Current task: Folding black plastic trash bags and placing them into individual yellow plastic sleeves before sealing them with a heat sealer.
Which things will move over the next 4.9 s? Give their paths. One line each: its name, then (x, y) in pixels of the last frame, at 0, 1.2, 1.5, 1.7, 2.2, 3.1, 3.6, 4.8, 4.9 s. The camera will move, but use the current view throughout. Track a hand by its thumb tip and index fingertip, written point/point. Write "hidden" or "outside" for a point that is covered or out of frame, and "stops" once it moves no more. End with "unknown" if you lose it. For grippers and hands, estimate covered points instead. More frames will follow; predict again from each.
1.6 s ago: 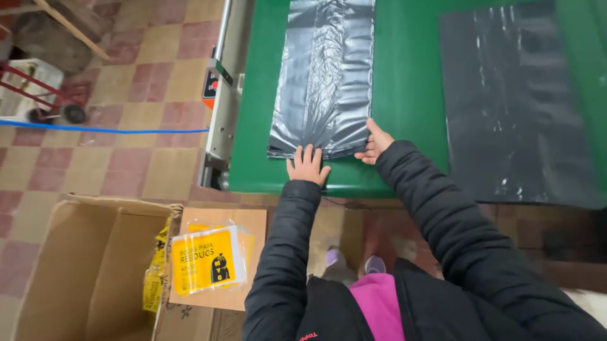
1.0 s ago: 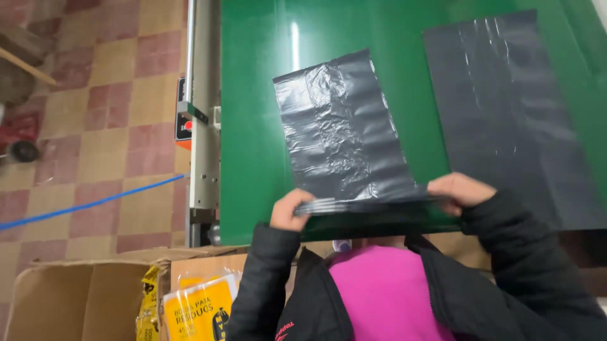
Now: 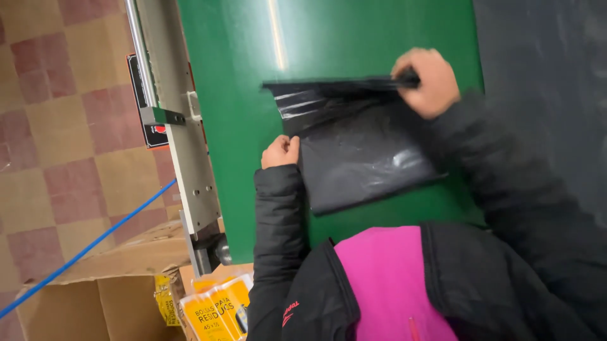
stack of black trash bags: (360, 147) (389, 174) (397, 172) (406, 168) stops
stack of black trash bags: (550, 95) (550, 95) (550, 95) (550, 95) (534, 117) (461, 81) (477, 86) (489, 121) (491, 120)
left hand: (297, 138)/(290, 144) (348, 215)/(342, 212) (341, 135)/(355, 157) (364, 154)/(351, 149) (512, 248)/(555, 218) (471, 94)/(457, 90) (475, 91)/(458, 97) (520, 191)/(518, 148) (512, 189)/(508, 171)
right hand: (399, 84)/(397, 76) (364, 227)/(352, 197) (396, 194)/(389, 187) (429, 182)/(412, 175) (504, 231)/(494, 220) (585, 10)/outside outside (595, 129)/outside (580, 167)/(588, 138)

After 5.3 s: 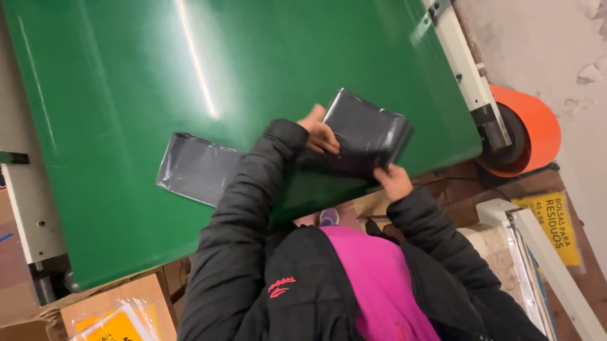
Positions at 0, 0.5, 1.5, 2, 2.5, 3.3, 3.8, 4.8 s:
stack of black trash bags: (360, 134) (373, 132) hidden hidden (339, 136) (354, 173) (320, 190) (316, 116)
yellow printed plastic sleeve: (112, 330) (112, 330) (133, 331) (131, 339) outside (269, 111) (272, 104) (279, 105)
left hand: (323, 120)/(333, 140) (343, 112)/(334, 105) (161, 321)/(148, 327) (151, 327)/(141, 334) (96, 304)/(96, 305) (315, 133)/(311, 128) (313, 151)/(309, 127) (247, 141)/(238, 137)
right hand: (375, 169)/(370, 161) (398, 129)/(418, 107) unknown

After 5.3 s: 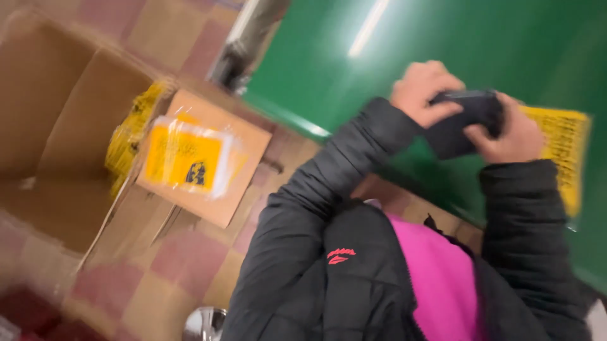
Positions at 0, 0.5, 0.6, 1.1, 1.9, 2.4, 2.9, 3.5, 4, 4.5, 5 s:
stack of black trash bags: (463, 121) (430, 143) (427, 143) (412, 145) (410, 156) (432, 172) (410, 145) (383, 138) (457, 83) hidden hidden
yellow printed plastic sleeve: (558, 156) (558, 156) (558, 156) (558, 156) (558, 156) (558, 156) (558, 156) (558, 156) (558, 156) (558, 156) (584, 182)
yellow printed plastic sleeve: (188, 158) (183, 149) (183, 151) (181, 152) (233, 72) (428, 61) (442, 45) (425, 54) (480, 67) (540, 122) (529, 136)
left hand: (456, 107)/(457, 90) (217, 160)/(209, 157) (217, 166)/(208, 164) (216, 166)/(205, 160) (290, 91)/(282, 90) (411, 113)/(410, 103) (426, 101)/(435, 87) (374, 91)/(370, 88) (411, 53)/(418, 42) (504, 152)/(518, 142) (531, 166)/(555, 140)
right hand: (465, 126)/(498, 100) (455, 144)/(456, 142) unknown

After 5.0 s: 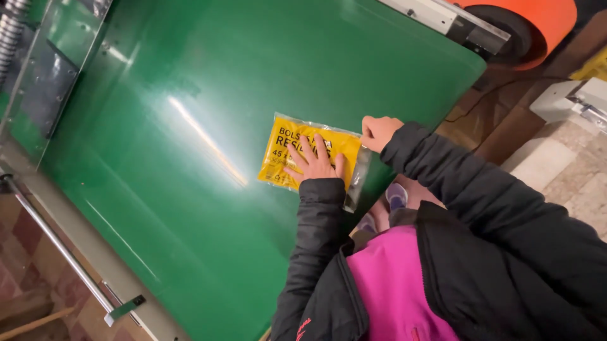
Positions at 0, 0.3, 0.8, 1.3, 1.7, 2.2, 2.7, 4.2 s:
yellow printed plastic sleeve: (331, 175) (345, 186) (374, 211) (559, 293) outside outside outside outside
yellow printed plastic sleeve: (311, 156) (312, 157) (362, 198) (541, 269) (580, 220) (533, 197) (551, 183) (595, 182)
left hand: (339, 155)/(317, 135) (340, 156)/(313, 135) (351, 200)/(326, 165) (547, 268)/(558, 247) (605, 213)/outside (546, 163)/(532, 160) (577, 138)/(556, 138) outside
right hand: (364, 135)/(368, 134) (367, 136)/(368, 131) (370, 202)/(369, 199) outside outside outside outside outside

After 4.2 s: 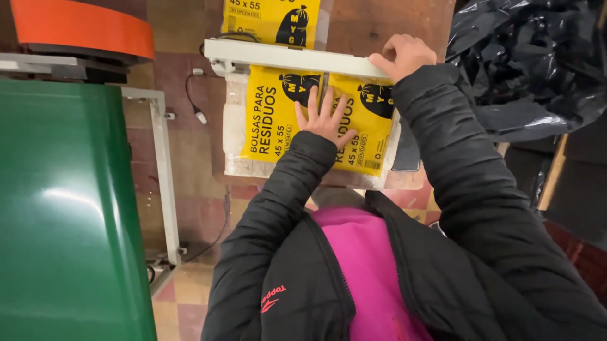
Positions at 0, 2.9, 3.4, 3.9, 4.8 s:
yellow printed plastic sleeve: (362, 125) (362, 125) (362, 125) (362, 125) (360, 145)
yellow printed plastic sleeve: (282, 114) (282, 114) (282, 114) (282, 114) (288, 142)
white heat sealer lever arm: (318, 59) hidden hidden hidden (354, 101)
left hand: (355, 132)/(344, 95) (390, 120)/(361, 87) (385, 134)/(354, 97) (291, 108)/(257, 91) (280, 144)/(265, 132)

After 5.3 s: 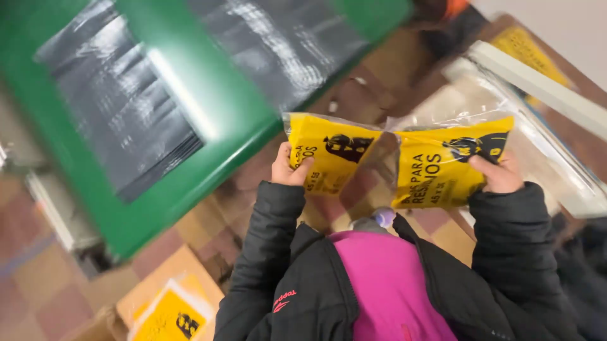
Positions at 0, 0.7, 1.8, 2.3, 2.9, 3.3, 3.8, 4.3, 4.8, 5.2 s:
yellow printed plastic sleeve: (448, 163) (321, 89) outside outside hidden hidden hidden hidden hidden hidden
yellow printed plastic sleeve: (330, 153) (205, 219) outside outside hidden hidden hidden hidden hidden hidden
stack of black trash bags: (119, 99) (119, 99) (119, 99) (119, 99) (119, 99) (85, 156) (84, 143) (107, 143) (124, 122) (112, 122)
left hand: (310, 159)/(303, 147) (210, 239)/(194, 234) outside outside outside (177, 194)/(141, 186) (174, 201)/(148, 195) (142, 201)/(130, 198) (111, 159)/(106, 160) (106, 160)/(106, 165)
right hand: (472, 161)/(470, 142) (321, 90)/(315, 83) outside outside (180, 287)/(174, 287) (206, 153)/(206, 149) (175, 158)/(190, 162) (211, 128)/(227, 141) (119, 72)/(109, 52) (110, 79)/(103, 72)

